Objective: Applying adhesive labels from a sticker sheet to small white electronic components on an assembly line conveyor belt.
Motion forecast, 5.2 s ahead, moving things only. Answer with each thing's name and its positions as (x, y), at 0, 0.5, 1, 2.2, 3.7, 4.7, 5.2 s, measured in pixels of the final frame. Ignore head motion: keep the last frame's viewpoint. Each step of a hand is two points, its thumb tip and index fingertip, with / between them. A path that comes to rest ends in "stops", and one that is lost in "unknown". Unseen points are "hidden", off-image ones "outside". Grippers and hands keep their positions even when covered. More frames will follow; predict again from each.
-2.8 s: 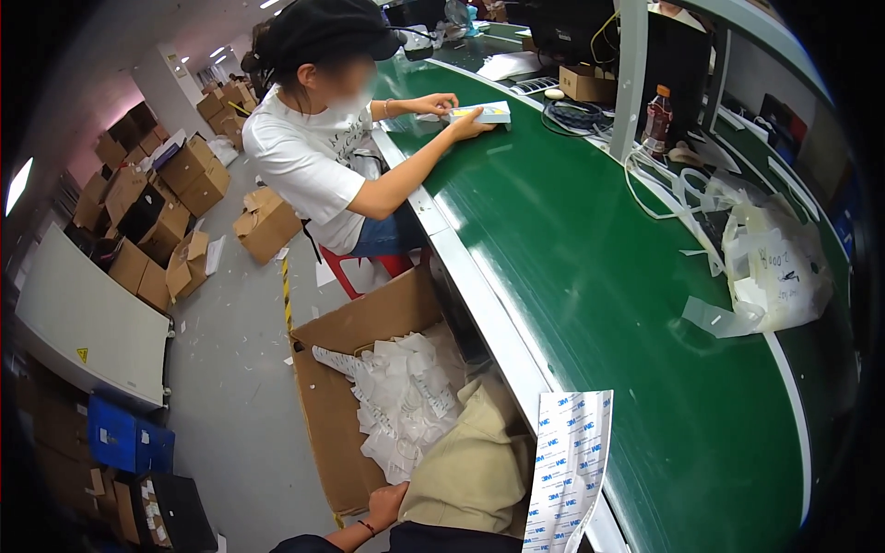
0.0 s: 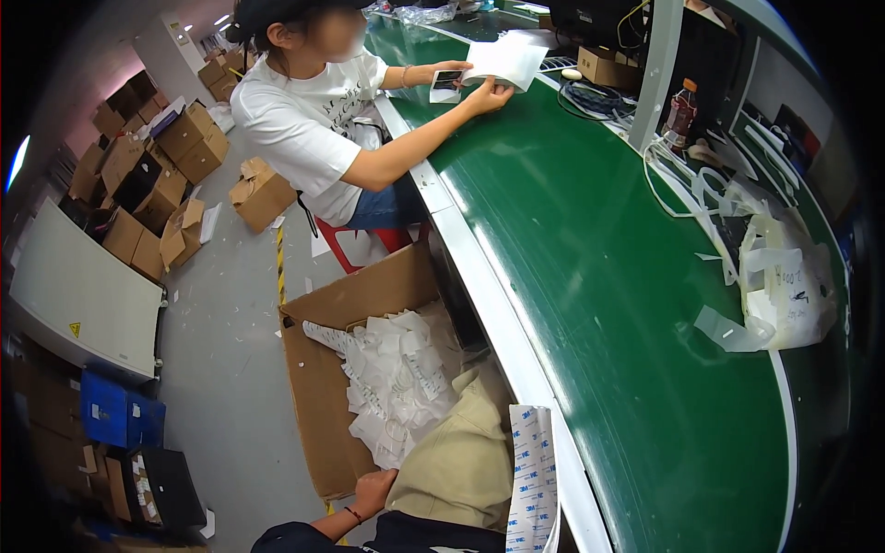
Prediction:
left hand: (395, 483)/(390, 479) (395, 483)/(389, 479) (397, 482)/(389, 478) (452, 459)/(445, 430) (494, 410)/(480, 390) (509, 426)/(503, 395) (511, 428)/(504, 396)

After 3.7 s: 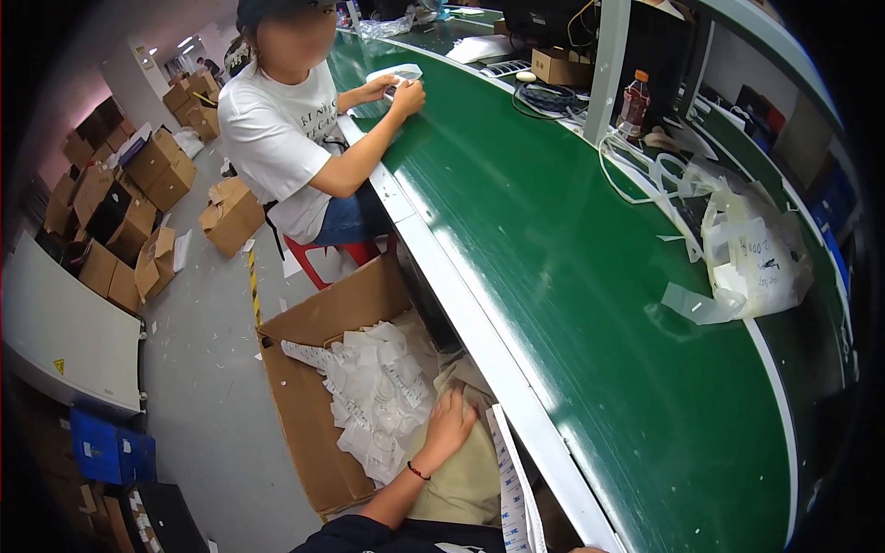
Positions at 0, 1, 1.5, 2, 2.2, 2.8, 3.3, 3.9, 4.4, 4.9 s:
white sticker sheets with blue 3M logos: (516, 488) (514, 487) (516, 483) (517, 484) (516, 483) (517, 485) (516, 485) (516, 489) (445, 536) (449, 529)
left hand: (476, 408)/(460, 390) (493, 422)/(483, 393) (495, 424)/(484, 393) (497, 422)/(485, 394) (497, 422)/(486, 394) (497, 424)/(486, 395) (497, 421)/(485, 393) (501, 499)/(518, 474) outside outside

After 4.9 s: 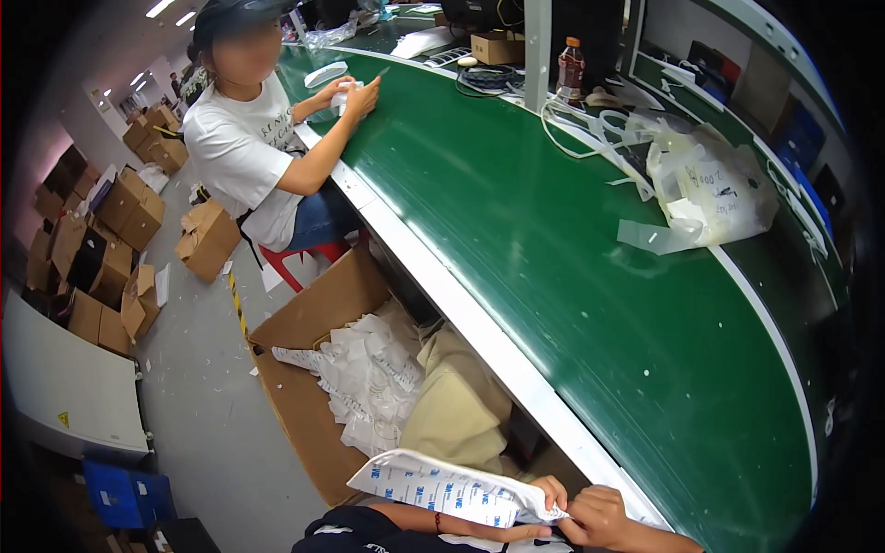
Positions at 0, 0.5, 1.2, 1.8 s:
white sticker sheets with blue 3M logos: (454, 492) (441, 467) (431, 453) (449, 461)
left hand: (548, 523)/(555, 508) (527, 519)/(526, 502) (516, 510)/(514, 492) (535, 523)/(540, 507)
right hand: (558, 512)/(567, 513) (543, 521)/(553, 513) (546, 521)/(548, 511) (549, 527)/(555, 520)

